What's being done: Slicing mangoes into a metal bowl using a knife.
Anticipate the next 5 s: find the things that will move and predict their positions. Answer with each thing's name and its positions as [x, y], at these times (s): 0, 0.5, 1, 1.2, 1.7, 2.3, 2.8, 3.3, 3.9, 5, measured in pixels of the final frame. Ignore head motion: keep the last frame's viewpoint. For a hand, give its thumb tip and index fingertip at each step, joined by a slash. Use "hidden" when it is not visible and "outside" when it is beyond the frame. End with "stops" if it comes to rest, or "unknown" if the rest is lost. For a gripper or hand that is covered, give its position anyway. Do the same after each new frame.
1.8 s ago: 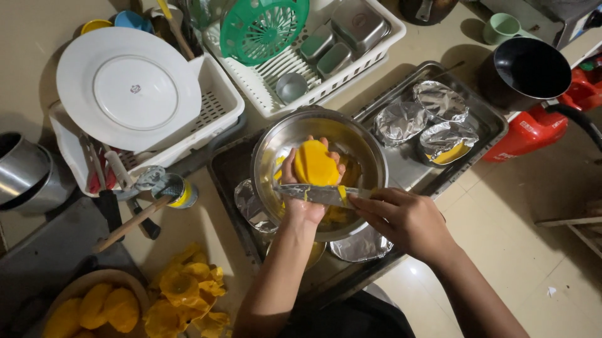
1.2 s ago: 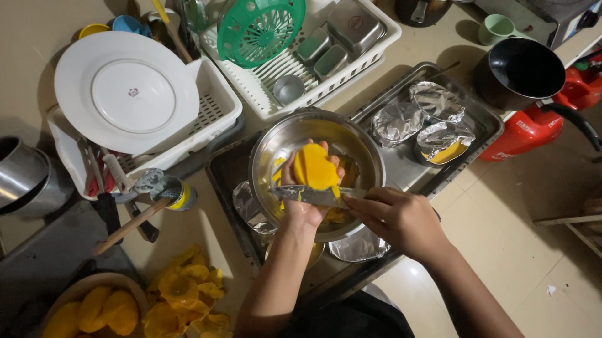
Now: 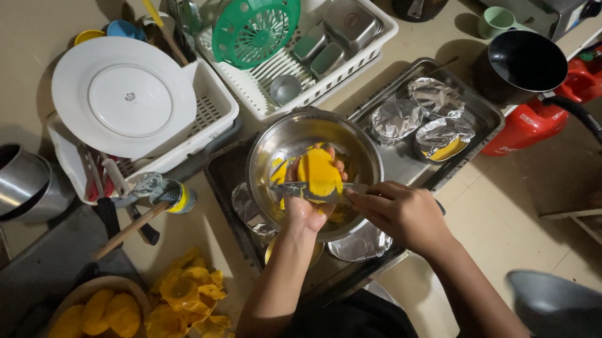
peeled mango: [319, 174] [317, 176] [314, 181] [315, 183] [313, 185] [314, 187] [314, 191] [316, 190] [310, 192] [310, 200]
black-handled kitchen knife: [327, 191] [325, 188] [326, 187] [326, 186] [325, 183] [327, 179] [328, 171] [324, 150] [352, 150] [344, 167]
left hand: [297, 156]/[319, 146] [294, 158]/[315, 149] [293, 164]/[311, 152] [294, 164]/[312, 152] [288, 167]/[311, 152] [293, 168]/[315, 154] [293, 173]/[315, 161] [295, 174]/[310, 168] [297, 181]/[307, 174] [301, 189]/[315, 173]
right hand: [360, 209]/[349, 191] [360, 208]/[350, 191] [357, 206]/[346, 191] [356, 206]/[346, 191] [354, 205]/[343, 187] [352, 199]/[344, 183] [352, 195]/[343, 176] [327, 192]/[343, 150] [355, 178]/[362, 153] [361, 180]/[347, 171]

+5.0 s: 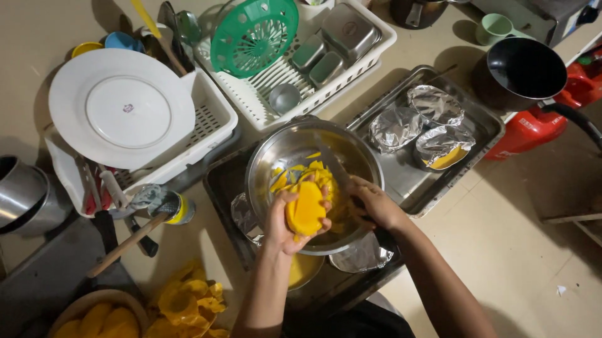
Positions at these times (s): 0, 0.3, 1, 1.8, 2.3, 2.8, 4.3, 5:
peeled mango: [306, 208] [303, 203] [293, 200] [278, 186] [313, 179] stops
black-handled kitchen knife: [340, 175] [345, 173] [335, 178] [354, 192] [333, 208] [331, 212] [329, 213] [323, 211]
left hand: [296, 198]/[311, 181] [286, 184]/[308, 176] [276, 183]/[292, 179] [270, 168]/[277, 162] [293, 165]/[314, 155] [291, 165]/[311, 153] [296, 168]/[321, 166] [293, 166]/[314, 161]
right hand: [356, 187]/[343, 178] [362, 180]/[346, 166] [356, 221]/[349, 182] [368, 224]/[372, 180] [365, 240]/[346, 214] [369, 239]/[347, 216] [366, 235]/[345, 214] [362, 232]/[343, 212]

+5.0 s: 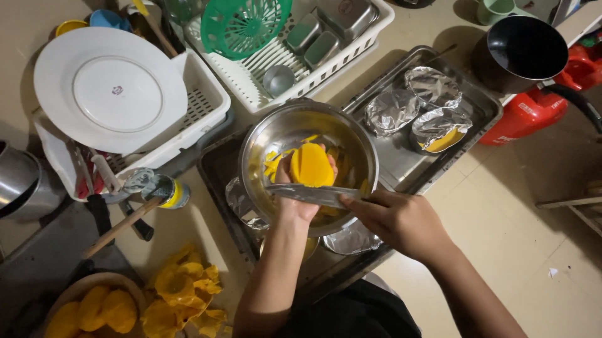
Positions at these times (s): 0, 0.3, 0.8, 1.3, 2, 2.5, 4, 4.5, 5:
peeled mango: [311, 166] [315, 172] [314, 167] [312, 167] [316, 169] [314, 171] [317, 178] stops
black-handled kitchen knife: [323, 195] [332, 186] [329, 197] [330, 192] [323, 186] [327, 187] [336, 183] stops
right hand: [362, 216]/[343, 196] [371, 212]/[352, 189] [370, 219]/[349, 198] [371, 217]/[349, 193] [357, 206]/[340, 188] [362, 207]/[345, 186] [368, 205]/[352, 185] [370, 207]/[355, 186] [366, 202]/[354, 182]

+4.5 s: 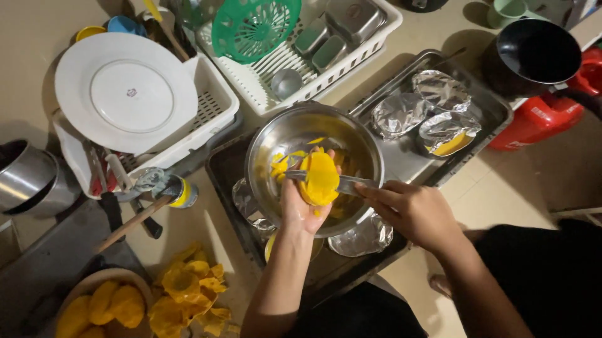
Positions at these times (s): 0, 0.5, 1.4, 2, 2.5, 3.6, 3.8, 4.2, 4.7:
peeled mango: [319, 179] [317, 178] [316, 181] [317, 185] [297, 187] [315, 174] stops
black-handled kitchen knife: [340, 183] [338, 179] [335, 173] [346, 159] [383, 168] [336, 204] stops
left hand: [300, 159]/[318, 150] [291, 161]/[313, 148] [292, 166]/[315, 148] [294, 166]/[316, 159] [277, 174]/[297, 162] [294, 160]/[316, 149] [296, 162]/[317, 149] [304, 161]/[317, 152] [303, 158]/[321, 153]
right hand: [371, 207]/[357, 186] [367, 202]/[355, 182] [360, 195]/[349, 177] [364, 183]/[356, 161] [402, 182]/[401, 171] [365, 232]/[352, 208] [366, 228]/[354, 207] [373, 230]/[361, 209] [372, 227]/[359, 207]

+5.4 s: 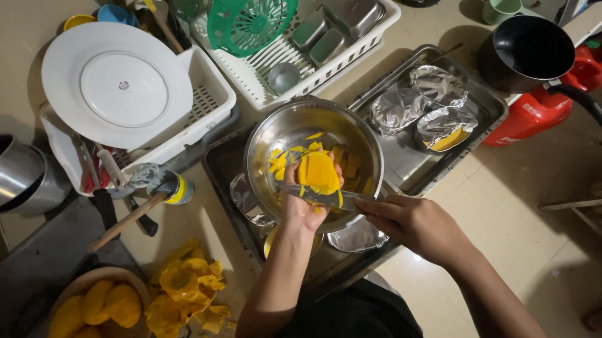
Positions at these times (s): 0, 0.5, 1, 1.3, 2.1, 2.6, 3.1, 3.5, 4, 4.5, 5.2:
black-handled kitchen knife: [339, 198] [344, 202] [342, 202] [339, 200] [339, 197] [340, 195] [337, 195] [336, 195] [337, 191] [338, 190] [325, 182]
left hand: [300, 159]/[321, 149] [304, 159]/[325, 150] [306, 156]/[319, 151] [305, 159]/[318, 152] [305, 158]/[319, 153] [302, 160]/[316, 152] [306, 161]/[320, 152] [306, 161]/[320, 154] [308, 160]/[323, 154] [304, 164]/[319, 154] [284, 164]/[306, 150]
right hand: [372, 222]/[356, 199] [377, 226]/[364, 205] [378, 224]/[362, 203] [376, 223]/[361, 201] [373, 220]/[360, 198] [374, 218]/[360, 196] [372, 220]/[354, 195] [371, 218]/[352, 195] [368, 215]/[354, 193] [368, 212]/[357, 192] [349, 205]/[335, 181]

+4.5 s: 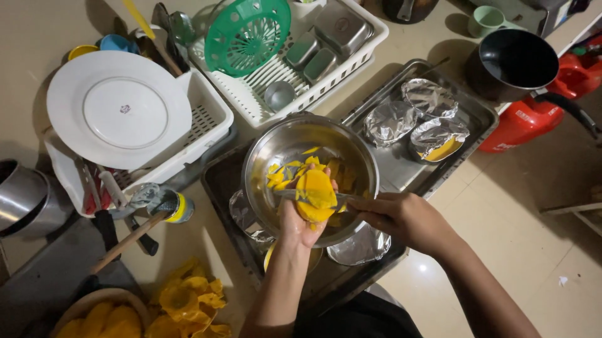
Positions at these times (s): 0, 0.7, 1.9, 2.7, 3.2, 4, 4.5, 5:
peeled mango: [315, 196] [308, 194] [308, 196] [311, 198] [292, 197] [285, 190] [308, 186] [311, 185]
black-handled kitchen knife: [333, 199] [320, 192] [320, 186] [322, 175] [342, 176] [394, 184] [328, 221] [331, 213]
left hand: [300, 176]/[313, 165] [281, 176]/[302, 162] [283, 177]/[303, 163] [288, 177]/[310, 159] [276, 183]/[287, 178] [260, 178]/[274, 163] [284, 173]/[302, 157] [289, 172]/[311, 157]
right hand: [363, 220]/[351, 201] [344, 213]/[329, 191] [347, 207]/[333, 187] [341, 198]/[332, 175] [366, 199]/[370, 171] [415, 217]/[421, 197] [358, 246]/[343, 219] [365, 237]/[349, 213]

